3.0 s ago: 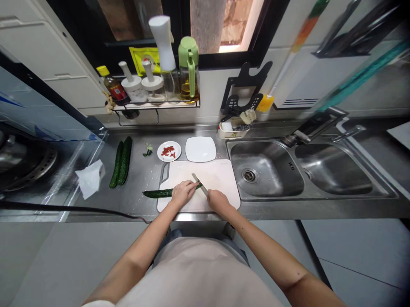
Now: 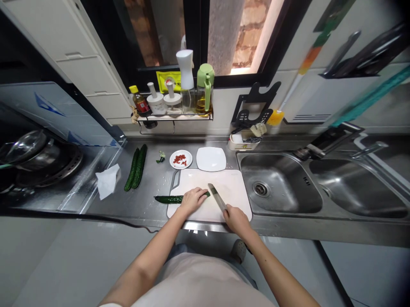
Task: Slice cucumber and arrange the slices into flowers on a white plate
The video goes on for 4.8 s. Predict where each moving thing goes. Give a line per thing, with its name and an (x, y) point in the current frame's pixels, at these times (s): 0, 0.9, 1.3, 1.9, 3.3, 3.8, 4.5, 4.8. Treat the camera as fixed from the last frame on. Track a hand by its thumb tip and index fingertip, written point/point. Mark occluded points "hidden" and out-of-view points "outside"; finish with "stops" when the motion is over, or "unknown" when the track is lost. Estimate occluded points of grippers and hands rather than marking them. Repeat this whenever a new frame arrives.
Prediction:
kitchen knife with black handle: (218, 200) (222, 200) (221, 200) (223, 198) (223, 193) (216, 191) (212, 194) (213, 195)
thin cucumber slice: hidden (211, 190) (207, 184) (186, 174) stops
left hand: (206, 196)/(208, 191) (210, 190)/(210, 188) (205, 184)/(205, 184) (184, 174)/(184, 173) (198, 186)/(199, 186) (207, 195)/(208, 194) stops
right hand: (226, 210)/(226, 212) (229, 207)/(227, 196) (231, 208)/(229, 197) (235, 208)/(233, 199) (232, 203)/(230, 199) (222, 200)/(223, 201) (219, 202)/(219, 203) (221, 204)/(220, 205)

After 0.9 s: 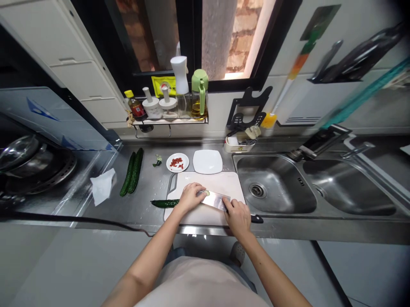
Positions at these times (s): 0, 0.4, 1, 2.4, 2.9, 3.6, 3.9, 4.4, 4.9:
kitchen knife with black handle: (219, 202) (218, 202) (220, 200) (219, 195) (213, 193) (209, 196) (210, 198) (212, 201) (207, 195)
thin cucumber slice: (208, 193) (204, 187) (183, 177) stops
left hand: (207, 193)/(207, 190) (201, 187)/(202, 187) (181, 177)/(181, 176) (195, 189)/(196, 189) (203, 198)/(205, 196) stops
right hand: (225, 209)/(224, 198) (228, 210)/(225, 199) (232, 210)/(230, 201) (229, 205)/(227, 201) (219, 202)/(219, 203) (216, 205)/(216, 205) (217, 207)/(217, 208) (219, 211)/(219, 212) (215, 206)/(215, 206)

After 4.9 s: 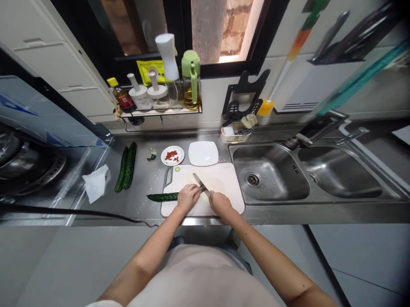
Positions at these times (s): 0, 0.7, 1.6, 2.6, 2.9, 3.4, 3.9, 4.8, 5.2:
kitchen knife with black handle: (204, 188) (207, 192) (204, 189) (206, 192) (205, 191) (208, 196) (203, 188) (212, 202) (214, 204)
right hand: (212, 197)/(211, 198) (214, 201)/(213, 202) (212, 199)/(210, 199) (213, 201)/(212, 202) (212, 200)/(211, 200) (216, 205)/(214, 206) (211, 197)/(209, 197) (222, 215)/(221, 216) (223, 218)/(223, 219)

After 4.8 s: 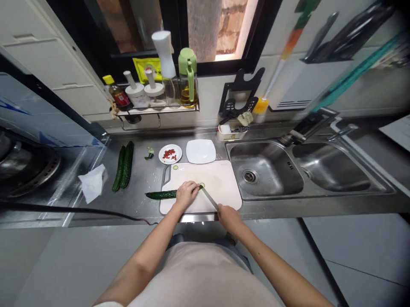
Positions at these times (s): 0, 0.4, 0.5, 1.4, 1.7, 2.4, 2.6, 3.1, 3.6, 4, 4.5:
kitchen knife with black handle: (211, 199) (212, 200) (213, 201) (216, 182) (217, 183) (217, 182) (217, 182) (216, 182) (215, 183) (208, 183) (204, 186)
thin cucumber slice: (202, 184) (202, 184) (202, 184) (204, 186) (196, 180) (179, 168) stops
left hand: (198, 187)/(199, 186) (198, 187)/(199, 185) (198, 187)/(199, 184) (202, 186)/(202, 184) (205, 185)/(206, 185) (176, 168)/(177, 165) (175, 167)/(176, 165) (176, 169)/(176, 166) (178, 169)/(177, 168) (196, 186)/(197, 184) (198, 188)/(200, 186)
right hand: (220, 210)/(219, 212) (222, 214)/(221, 214) (223, 214)/(223, 215) (221, 195)/(221, 193) (222, 195)/(222, 193) (223, 194)/(223, 193) (223, 193)/(223, 193) (222, 193)/(222, 192) (221, 193)/(221, 194) (214, 193)/(214, 194) (212, 196)/(211, 195)

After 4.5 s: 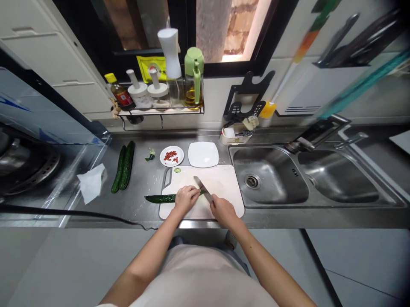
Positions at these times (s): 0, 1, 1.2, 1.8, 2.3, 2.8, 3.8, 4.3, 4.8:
kitchen knife with black handle: (205, 191) (207, 195) (209, 198) (206, 194) (203, 191) (204, 193) (204, 193) (202, 190) (206, 197)
right hand: (213, 202)/(212, 201) (216, 208)/(214, 207) (218, 211)/(216, 211) (214, 206)/(212, 205) (212, 203)/(210, 203) (212, 205)/(211, 204) (212, 204)/(210, 204) (209, 201)/(207, 200) (214, 210)/(212, 209)

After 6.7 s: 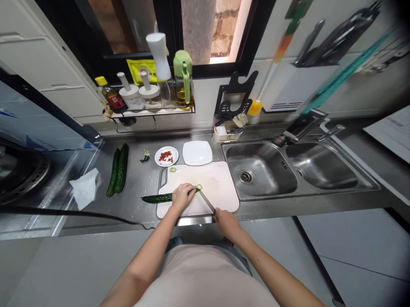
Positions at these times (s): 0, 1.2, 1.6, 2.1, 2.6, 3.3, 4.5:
kitchen knife with black handle: (208, 201) (216, 185) (213, 183) (213, 184) (213, 183) (213, 184) (201, 189)
thin cucumber slice: (199, 187) (200, 186) (193, 181) (184, 176) (177, 170) stops
left hand: (195, 189)/(196, 189) (200, 188)/(199, 185) (200, 187)/(200, 186) (199, 184)/(201, 184) (175, 170)/(175, 168) (173, 171)/(173, 169) (194, 191)/(196, 189)
right hand: (218, 216)/(216, 216) (220, 196)/(220, 194) (219, 194)/(219, 194) (219, 195)/(218, 194) (219, 195)/(219, 194) (219, 195)/(219, 194) (210, 199)/(209, 198)

